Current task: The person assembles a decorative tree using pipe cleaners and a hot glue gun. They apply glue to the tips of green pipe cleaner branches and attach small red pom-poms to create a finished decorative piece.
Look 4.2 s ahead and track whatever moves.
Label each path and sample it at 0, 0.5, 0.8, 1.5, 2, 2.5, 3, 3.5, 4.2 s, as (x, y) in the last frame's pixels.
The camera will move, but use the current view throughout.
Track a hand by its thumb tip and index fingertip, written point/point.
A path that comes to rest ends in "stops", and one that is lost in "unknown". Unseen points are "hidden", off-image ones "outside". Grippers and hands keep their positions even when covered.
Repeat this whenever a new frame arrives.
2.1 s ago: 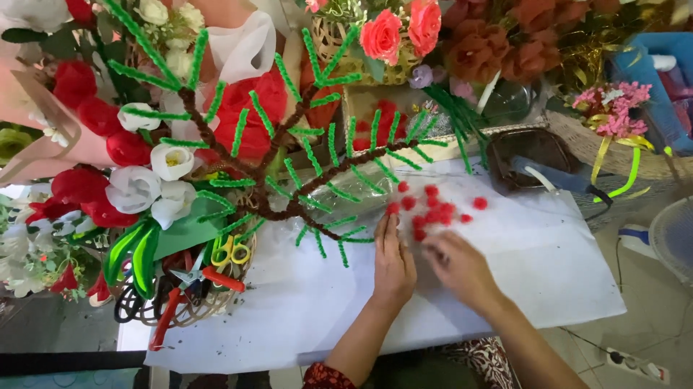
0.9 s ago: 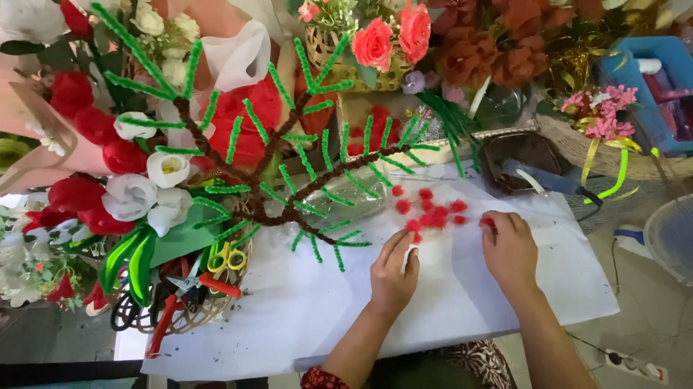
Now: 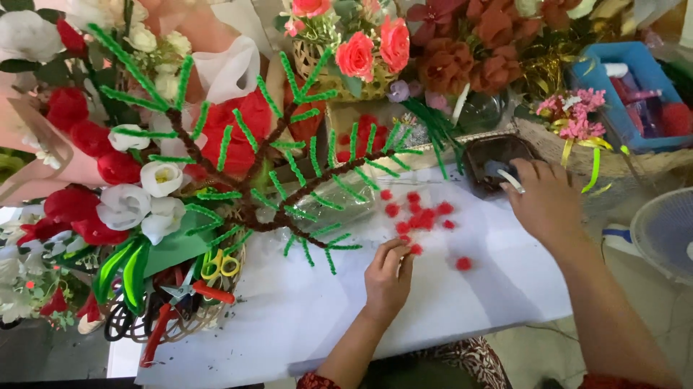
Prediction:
small red pom-pom: (463, 264) (456, 269) (451, 272) (412, 270) (418, 258) (416, 258) (415, 258) (411, 259) (385, 247)
bunch of red pom-poms: (418, 216) (418, 216) (418, 216) (420, 216) (406, 208) (399, 205) (403, 207) stops
left hand: (407, 253)/(409, 249) (468, 313)/(475, 313) (441, 274)/(447, 274) (411, 257)/(405, 243) (412, 246)/(400, 222) (412, 246)/(399, 223) (410, 249)/(415, 247) (402, 250)/(411, 252) (379, 252)/(384, 243)
right hand: (506, 187)/(516, 162) (516, 203)/(521, 172) (518, 190)/(521, 158) (455, 226)/(458, 211) (421, 190)/(410, 183) (403, 188)/(404, 182) (418, 194)/(411, 187) (445, 222)/(435, 212) (500, 179)/(515, 155)

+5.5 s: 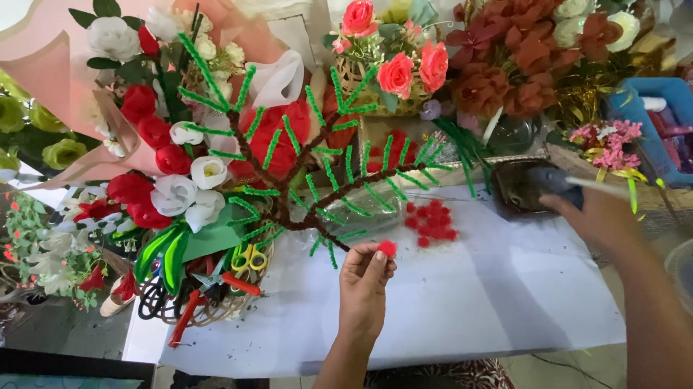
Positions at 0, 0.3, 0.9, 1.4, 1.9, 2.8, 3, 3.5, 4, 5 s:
blue hot glue gun: (563, 188) (558, 206) (503, 267) (504, 277) (505, 280) (507, 282) (505, 281) (514, 261) (496, 207) (478, 200)
small red pom-pom: (387, 250) (383, 248) (416, 241) (425, 242) (429, 245) (428, 248) (427, 247) (413, 244) (355, 253) (324, 250)
left hand: (380, 255)/(379, 251) (379, 251)/(378, 249) (405, 243)/(406, 241) (412, 243)/(417, 240) (415, 243)/(421, 243) (415, 244)/(421, 245) (414, 245)/(421, 245) (398, 246)/(404, 245) (347, 257)/(349, 255) (315, 256)/(318, 254)
right hand: (541, 197)/(571, 199) (539, 223)/(561, 221) (488, 283)/(499, 265) (487, 294)/(499, 277) (487, 296)/(501, 282) (488, 295)/(502, 289) (486, 296)/(503, 288) (493, 277)/(504, 257) (483, 228)/(508, 221) (470, 222)/(486, 206)

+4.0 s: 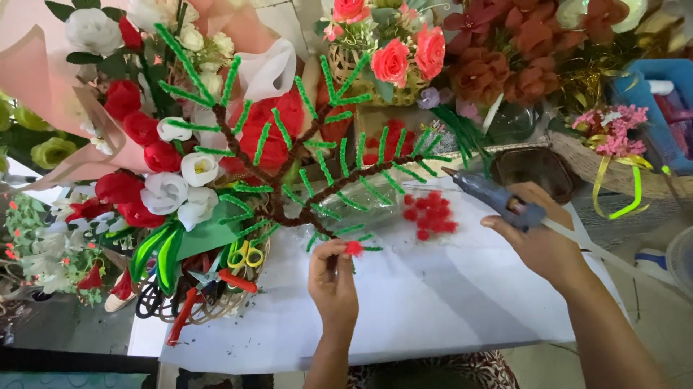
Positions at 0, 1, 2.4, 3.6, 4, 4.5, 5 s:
blue hot glue gun: (498, 199) (480, 192) (488, 195) (485, 195) (485, 194) (479, 193) (469, 187)
small red pom-pom: (353, 249) (321, 246) (323, 268) stops
left hand: (345, 253)/(347, 251) (313, 252)/(315, 250) (316, 273)/(318, 268) stops
right hand: (484, 220)/(511, 213) (471, 214)/(488, 197) (474, 212)/(495, 201) (470, 213)/(491, 205) (471, 211)/(491, 201) (466, 209)/(484, 201) (458, 202)/(476, 194)

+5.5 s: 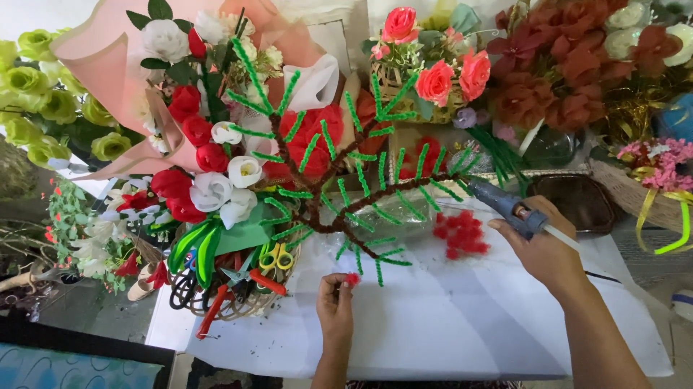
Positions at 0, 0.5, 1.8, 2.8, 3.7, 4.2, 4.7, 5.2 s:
small red pom-pom: (352, 279) (352, 279) (352, 279) (480, 309) hidden hidden hidden hidden
left hand: (345, 283)/(347, 279) (344, 284)/(347, 280) (345, 284)/(347, 279) (473, 303)/(493, 300) (574, 272)/(577, 275) (541, 266)/(544, 277) (452, 304)/(453, 288) (419, 291)/(419, 279)
right hand: (492, 220)/(521, 225) (492, 220)/(520, 224) (491, 215)/(515, 216) (492, 224)/(514, 219) (497, 226)/(519, 215) (499, 214)/(519, 212) (490, 214)/(507, 208) (488, 212)/(513, 211)

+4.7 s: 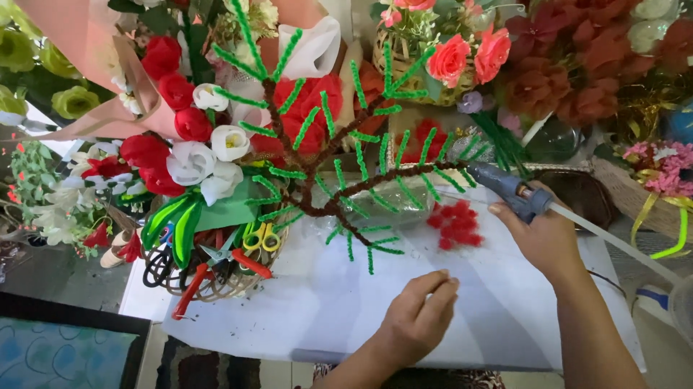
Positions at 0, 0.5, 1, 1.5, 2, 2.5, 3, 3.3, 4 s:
blue hot glue gun: (510, 191) (509, 189) (509, 193) (507, 190) (506, 190) (504, 189) (560, 193) (594, 207) (568, 208)
small red pom-pom: hidden hidden hidden hidden hidden hidden (386, 264) (390, 265) (414, 259)
left hand: (452, 298)/(454, 282) (416, 281)/(418, 269) (400, 275)/(402, 261) (391, 270)/(392, 257) (391, 271)/(393, 258) (391, 272)/(392, 259) (384, 272)/(388, 256) (389, 274)/(384, 262) (412, 267)/(404, 256)
right hand: (494, 205)/(511, 199) (492, 202)/(517, 203) (493, 205)/(520, 206) (491, 203)/(519, 205) (491, 204)/(519, 206) (490, 203)/(517, 203) (538, 208)/(564, 207) (572, 219)/(608, 217) (571, 213)/(577, 201)

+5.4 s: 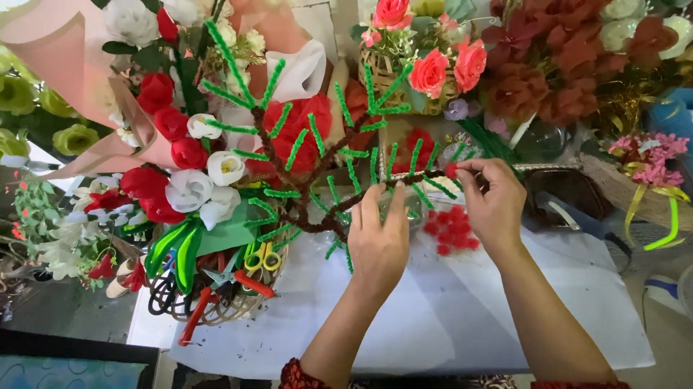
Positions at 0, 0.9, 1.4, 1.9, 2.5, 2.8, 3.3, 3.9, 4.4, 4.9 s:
left hand: (400, 203)/(400, 189) (401, 202)/(398, 183) (404, 198)/(400, 183) (406, 198)/(401, 181) (406, 198)/(400, 180) (403, 198)/(401, 175) (402, 196)/(400, 179) stops

